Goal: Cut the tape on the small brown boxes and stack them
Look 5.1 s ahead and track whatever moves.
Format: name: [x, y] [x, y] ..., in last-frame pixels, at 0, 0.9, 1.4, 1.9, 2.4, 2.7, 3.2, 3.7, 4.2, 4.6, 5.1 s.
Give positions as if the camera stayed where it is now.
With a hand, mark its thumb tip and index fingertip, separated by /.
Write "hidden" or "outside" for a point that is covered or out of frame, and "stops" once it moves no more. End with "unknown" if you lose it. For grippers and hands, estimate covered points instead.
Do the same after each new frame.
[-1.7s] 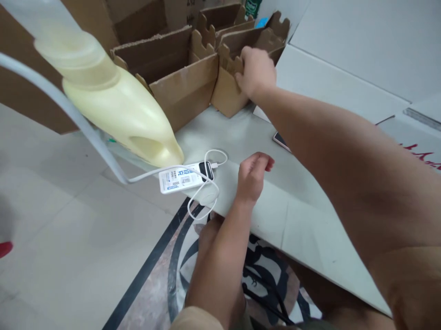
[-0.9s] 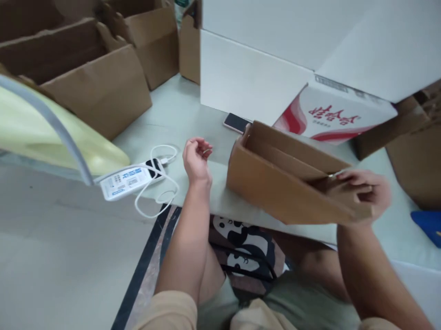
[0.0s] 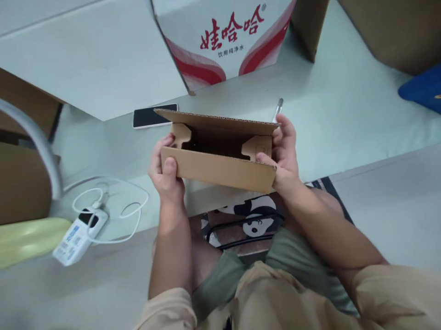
small brown cardboard box: [219, 154] [175, 124] [181, 119] [216, 141] [199, 156] [206, 153] stops
white utility knife: [278, 110] [278, 110] [278, 110] [278, 110] [278, 110] [274, 121] [254, 130] [284, 131] [260, 128] [263, 129] [307, 123]
left hand: [168, 160]/[169, 142] [135, 153]/[147, 147] [156, 154]/[182, 141] [196, 156]/[199, 158] [183, 179]/[192, 153] [185, 176]/[197, 151] [187, 180]/[197, 152] [192, 180]/[201, 153] stops
right hand: [258, 157]/[267, 125] [237, 175]/[222, 155] [226, 182]/[218, 140] [241, 171]/[223, 152] [227, 182]/[208, 172] [260, 141]/[261, 127] [262, 139]/[254, 132] [281, 145]/[280, 130] [266, 139]/[259, 136] [267, 131]/[260, 127] [280, 147]/[273, 137]

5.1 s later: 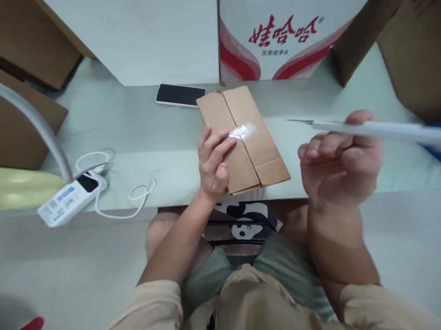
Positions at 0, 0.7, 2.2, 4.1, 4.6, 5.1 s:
small brown cardboard box: [243, 140] [219, 142] hidden [264, 151] [265, 109] [274, 138]
white utility knife: [372, 130] [273, 168] [280, 141] hidden hidden hidden
right hand: [347, 145]/[330, 136] [253, 154]/[250, 149] [280, 153]/[278, 130] [332, 132]/[308, 144] [316, 131]/[282, 124] [312, 139]/[301, 142]

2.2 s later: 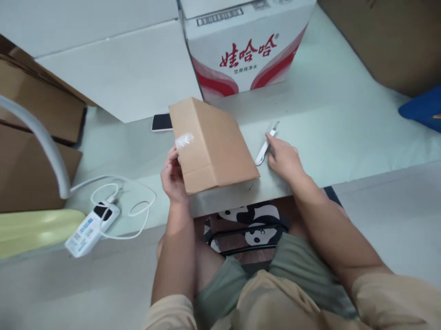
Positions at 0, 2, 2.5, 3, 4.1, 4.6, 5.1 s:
small brown cardboard box: hidden [243, 160] [238, 124] [242, 149] [311, 17] [300, 55] [300, 55]
white utility knife: [267, 144] hidden hidden hidden [267, 158] stops
right hand: [269, 154]/[264, 134] [304, 130]/[289, 143] [293, 130]/[264, 129] [292, 138]/[285, 142] [308, 66]/[319, 58] [284, 97]/[275, 92] [49, 170]/[32, 168]

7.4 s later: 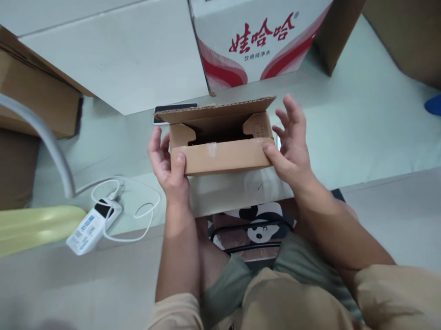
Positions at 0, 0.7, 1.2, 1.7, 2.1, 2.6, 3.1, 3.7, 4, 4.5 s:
small brown cardboard box: [219, 139] [208, 140] [226, 117] [238, 132] [240, 143] [227, 168] [236, 170] [256, 175] stops
white utility knife: [278, 156] [278, 156] [278, 156] [278, 156] [278, 156] [280, 148] [310, 126] [289, 163] [270, 165] [279, 171]
left hand: [183, 159]/[158, 131] [162, 153]/[165, 144] [169, 144]/[182, 141] [203, 148]/[217, 167] [204, 147]/[196, 139] [197, 159]/[194, 139] [204, 160]/[200, 139] [223, 165]/[222, 141] stops
right hand: [264, 148]/[278, 104] [278, 134]/[267, 127] [279, 158]/[285, 106] [272, 156]/[258, 132] [266, 161]/[249, 153] [274, 143]/[278, 130] [291, 126]/[281, 116] [259, 166]/[261, 145] [246, 169]/[251, 151] [252, 167]/[253, 160]

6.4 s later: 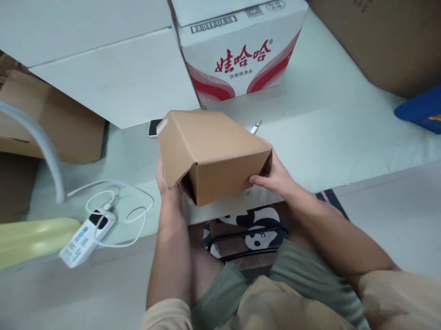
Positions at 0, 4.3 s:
small brown cardboard box: [212, 154] [248, 146]
left hand: [173, 159]/[178, 150] [197, 174]/[181, 157]
right hand: [247, 179]/[250, 138] [282, 139]/[273, 135]

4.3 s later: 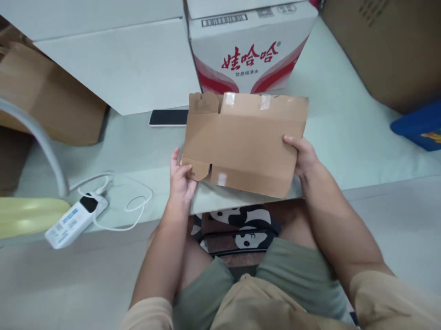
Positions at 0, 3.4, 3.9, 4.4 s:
small brown cardboard box: [245, 142] [114, 144] [114, 144] hidden
left hand: [193, 167]/[179, 148] [119, 164]/[121, 153] [103, 172]/[103, 163] [91, 178]/[89, 167]

